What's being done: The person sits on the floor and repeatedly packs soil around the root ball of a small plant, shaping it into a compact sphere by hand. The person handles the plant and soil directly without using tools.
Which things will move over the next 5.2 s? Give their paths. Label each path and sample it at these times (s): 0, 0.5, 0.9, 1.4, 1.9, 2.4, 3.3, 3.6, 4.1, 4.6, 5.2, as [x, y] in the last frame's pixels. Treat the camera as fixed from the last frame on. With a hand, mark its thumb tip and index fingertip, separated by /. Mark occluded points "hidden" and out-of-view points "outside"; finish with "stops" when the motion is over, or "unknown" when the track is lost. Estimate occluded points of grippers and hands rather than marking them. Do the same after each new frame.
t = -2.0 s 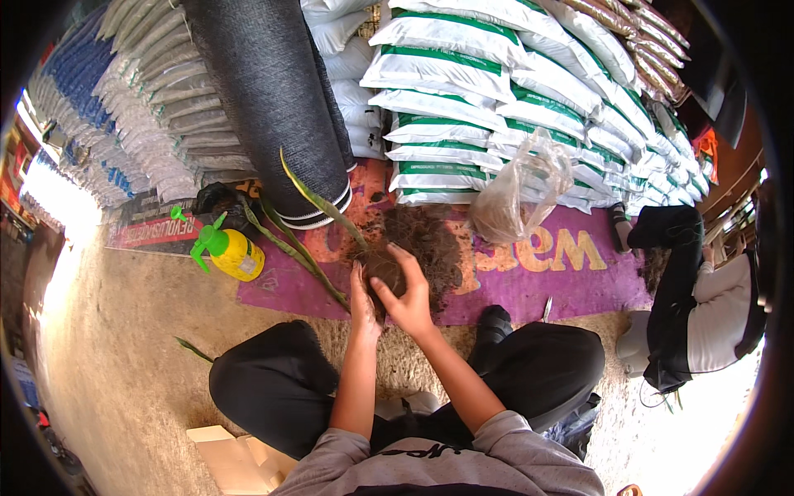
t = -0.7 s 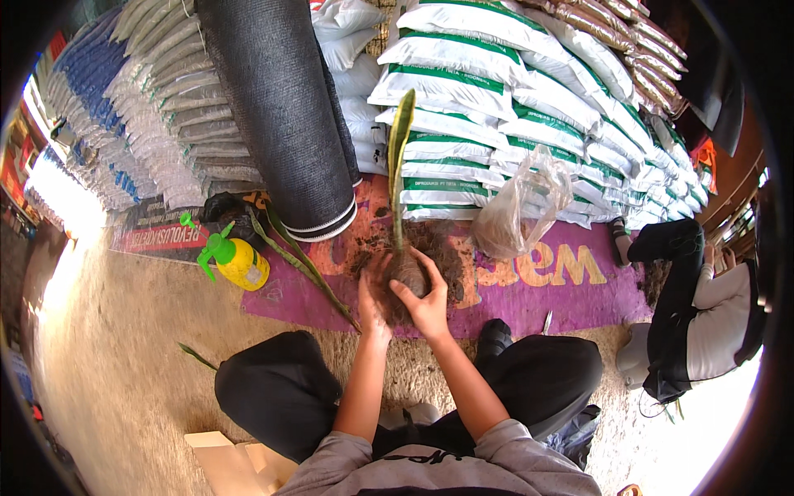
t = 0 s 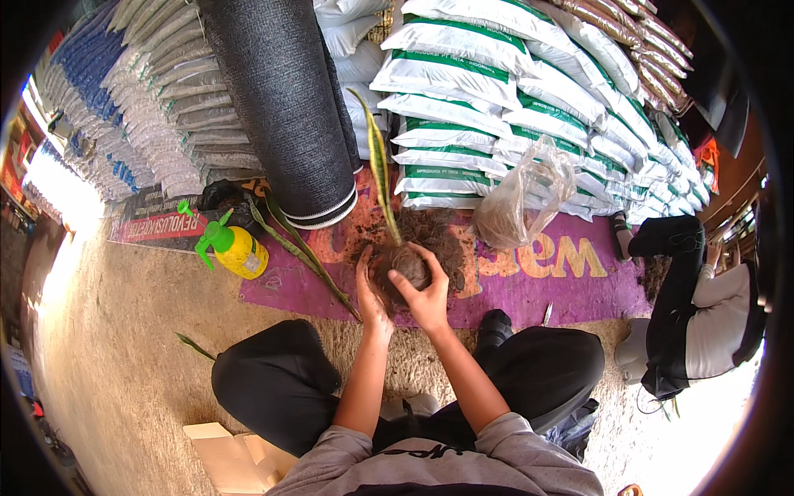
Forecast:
left hand: [361, 262]/[373, 246] [371, 266]/[389, 257] [360, 263]/[382, 251] [373, 264]/[391, 260] [372, 263]/[396, 253] [377, 264]/[396, 257] [375, 266]/[394, 258] [375, 267]/[393, 263] [372, 266]/[393, 262] [369, 266]/[391, 262] [364, 255]/[388, 245]
right hand: [390, 277]/[406, 249] [398, 275]/[406, 246] [390, 279]/[408, 249] [387, 291]/[395, 259] [389, 286]/[407, 255] [389, 291]/[407, 252] [386, 288]/[404, 250] [386, 291]/[402, 255] [389, 287]/[410, 246] [390, 290]/[397, 266] [407, 285]/[407, 263]

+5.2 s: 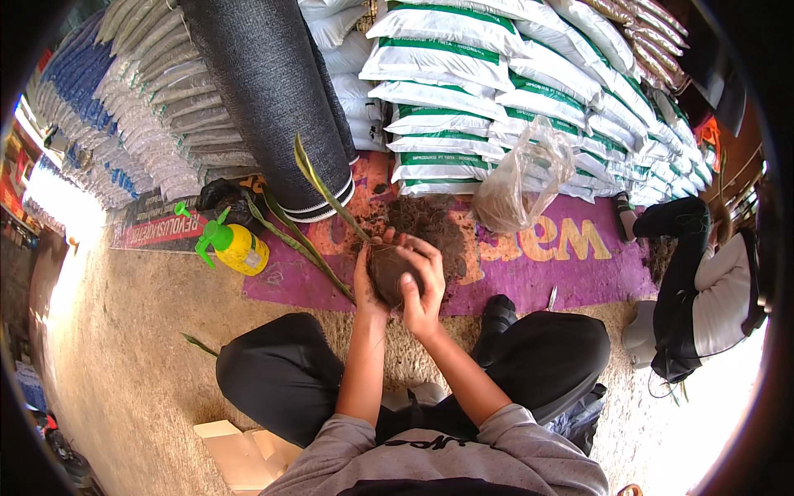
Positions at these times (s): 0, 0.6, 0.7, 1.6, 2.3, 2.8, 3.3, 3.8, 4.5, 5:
left hand: [359, 246]/[384, 234] [363, 248]/[384, 241] [358, 247]/[381, 237] [357, 247]/[381, 239] [370, 254]/[391, 244] [362, 259]/[374, 246] [352, 259]/[383, 249] [360, 255]/[390, 244] [353, 258]/[381, 247] [367, 259]/[390, 249]
right hand: [402, 274]/[401, 252] [394, 271]/[396, 248] [395, 265]/[403, 241] [387, 274]/[390, 247] [382, 277]/[395, 242] [378, 286]/[398, 234] [373, 277]/[391, 236] [379, 283]/[396, 251] [380, 277]/[391, 245] [401, 261]/[407, 243]

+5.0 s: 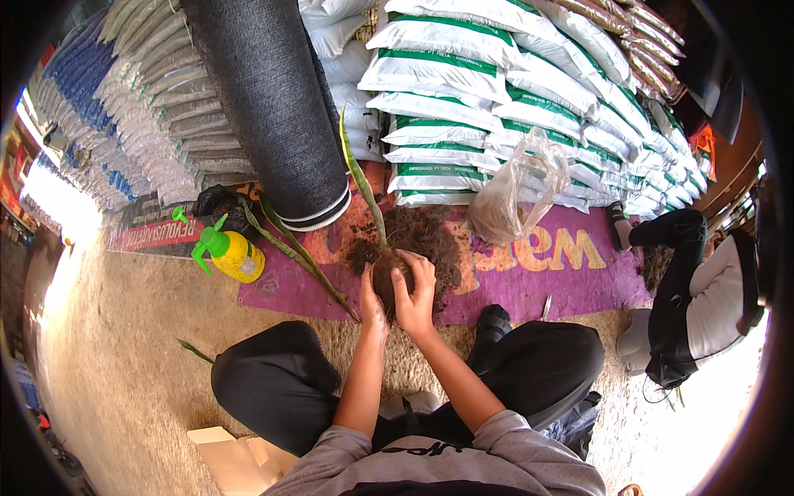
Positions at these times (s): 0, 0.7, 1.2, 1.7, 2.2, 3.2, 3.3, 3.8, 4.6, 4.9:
snake plant with soil root ball: [390, 273] [396, 263] [385, 269] [405, 262] [383, 277] [377, 270] [382, 270] [386, 280] [370, 287] [357, 290]
left hand: [363, 267]/[386, 257] [352, 267]/[366, 249] [359, 268]/[380, 254] [353, 262]/[367, 247] [355, 267]/[379, 255] [349, 266]/[371, 256] [352, 265]/[374, 256] [362, 267]/[384, 258] [349, 266]/[368, 260] [333, 267]/[354, 266]
right hand: [397, 270]/[403, 252] [387, 271]/[406, 242] [380, 282]/[390, 251] [396, 266]/[414, 243] [384, 280]/[396, 246] [379, 284]/[392, 252] [381, 283]/[396, 250] [379, 288]/[389, 256] [375, 293]/[377, 260] [515, 254]/[497, 242]

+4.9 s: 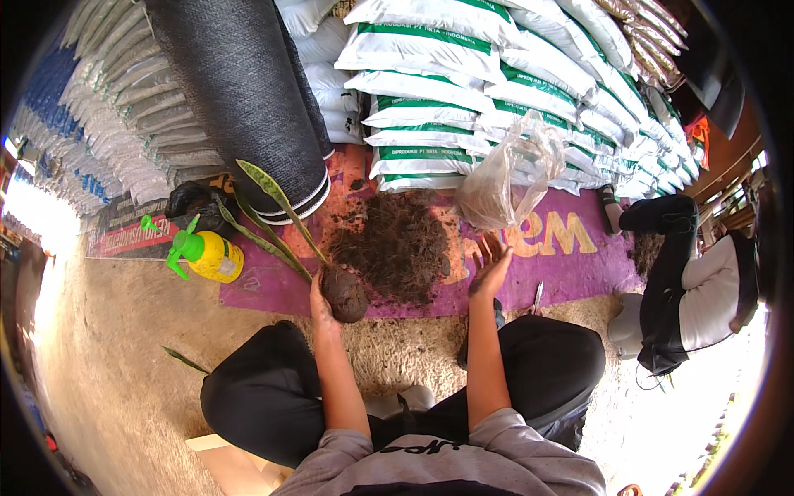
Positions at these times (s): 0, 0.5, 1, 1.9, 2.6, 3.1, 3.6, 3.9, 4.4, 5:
snake plant with soil root ball: [342, 291] [359, 284] [352, 290] [352, 293] [361, 293] stops
clump of brown coconut fibre: [403, 233] [403, 233] [397, 225] [398, 227] [400, 221] [397, 226] [396, 216] [401, 229] [399, 227] [404, 232]
left hand: [315, 268]/[338, 266] [340, 262]/[361, 264] [331, 270]/[352, 272] [330, 272]/[351, 272] [339, 273]/[358, 273] stops
right hand: [509, 247]/[490, 234] [444, 214]/[448, 208] [405, 260]/[402, 242] [397, 278]/[388, 260] [416, 235]/[417, 219] [409, 254]/[400, 240] [418, 216]/[416, 199] [387, 277]/[377, 254] [402, 265]/[401, 246] [401, 293]/[399, 260]

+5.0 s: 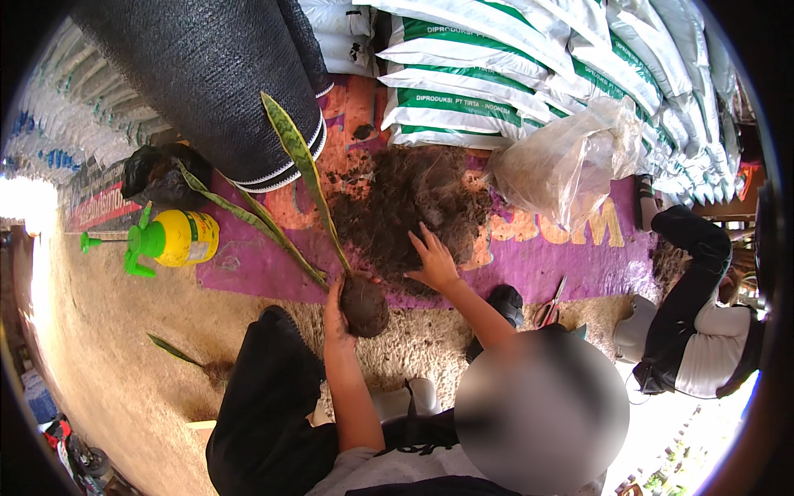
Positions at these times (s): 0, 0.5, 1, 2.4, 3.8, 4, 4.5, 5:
snake plant with soil root ball: [362, 304] [363, 303] [375, 297] [396, 310] [396, 285] [398, 279] [399, 293] [423, 281]
clump of brown coconut fibre: [424, 208] [423, 222] [429, 228] hidden hidden hidden hidden hidden
left hand: [336, 276]/[360, 273] [336, 275]/[360, 273] [346, 268]/[371, 264] [371, 282]/[401, 257] [370, 255]/[388, 230] [368, 243]/[388, 224] [363, 261]/[392, 239] [383, 271]/[399, 242]
right hand: [410, 274]/[412, 234] [417, 266]/[418, 241] [444, 200]/[431, 194] [394, 346]/[411, 298] [398, 292]/[380, 250] [413, 275]/[398, 232] [413, 311]/[403, 273] [435, 291]/[450, 247]

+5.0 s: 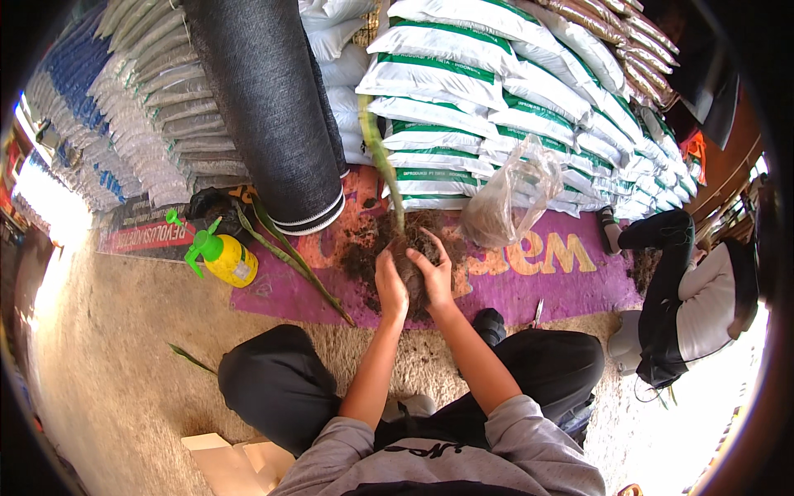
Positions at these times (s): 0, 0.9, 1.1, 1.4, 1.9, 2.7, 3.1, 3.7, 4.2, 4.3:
snake plant with soil root ball: [407, 257] [396, 264] [393, 260] [410, 256] [393, 262] [385, 259] [400, 254] [393, 253] [413, 247] [408, 247]
left hand: [382, 252]/[393, 243] [374, 250]/[390, 245] [369, 250]/[379, 244] [381, 250]/[381, 231] [359, 249]/[381, 236] [360, 248]/[376, 237] [371, 243]/[377, 231] [371, 246]/[373, 237] [367, 241]/[359, 224] [354, 239]/[351, 226]
right hand: [411, 249]/[419, 230] [401, 253]/[394, 237] [396, 251]/[399, 225] [404, 250]/[414, 224] [390, 262]/[401, 234] [385, 257]/[398, 223] [404, 243]/[401, 232] [399, 247]/[406, 226] [407, 245]/[419, 223] [405, 247]/[417, 221]

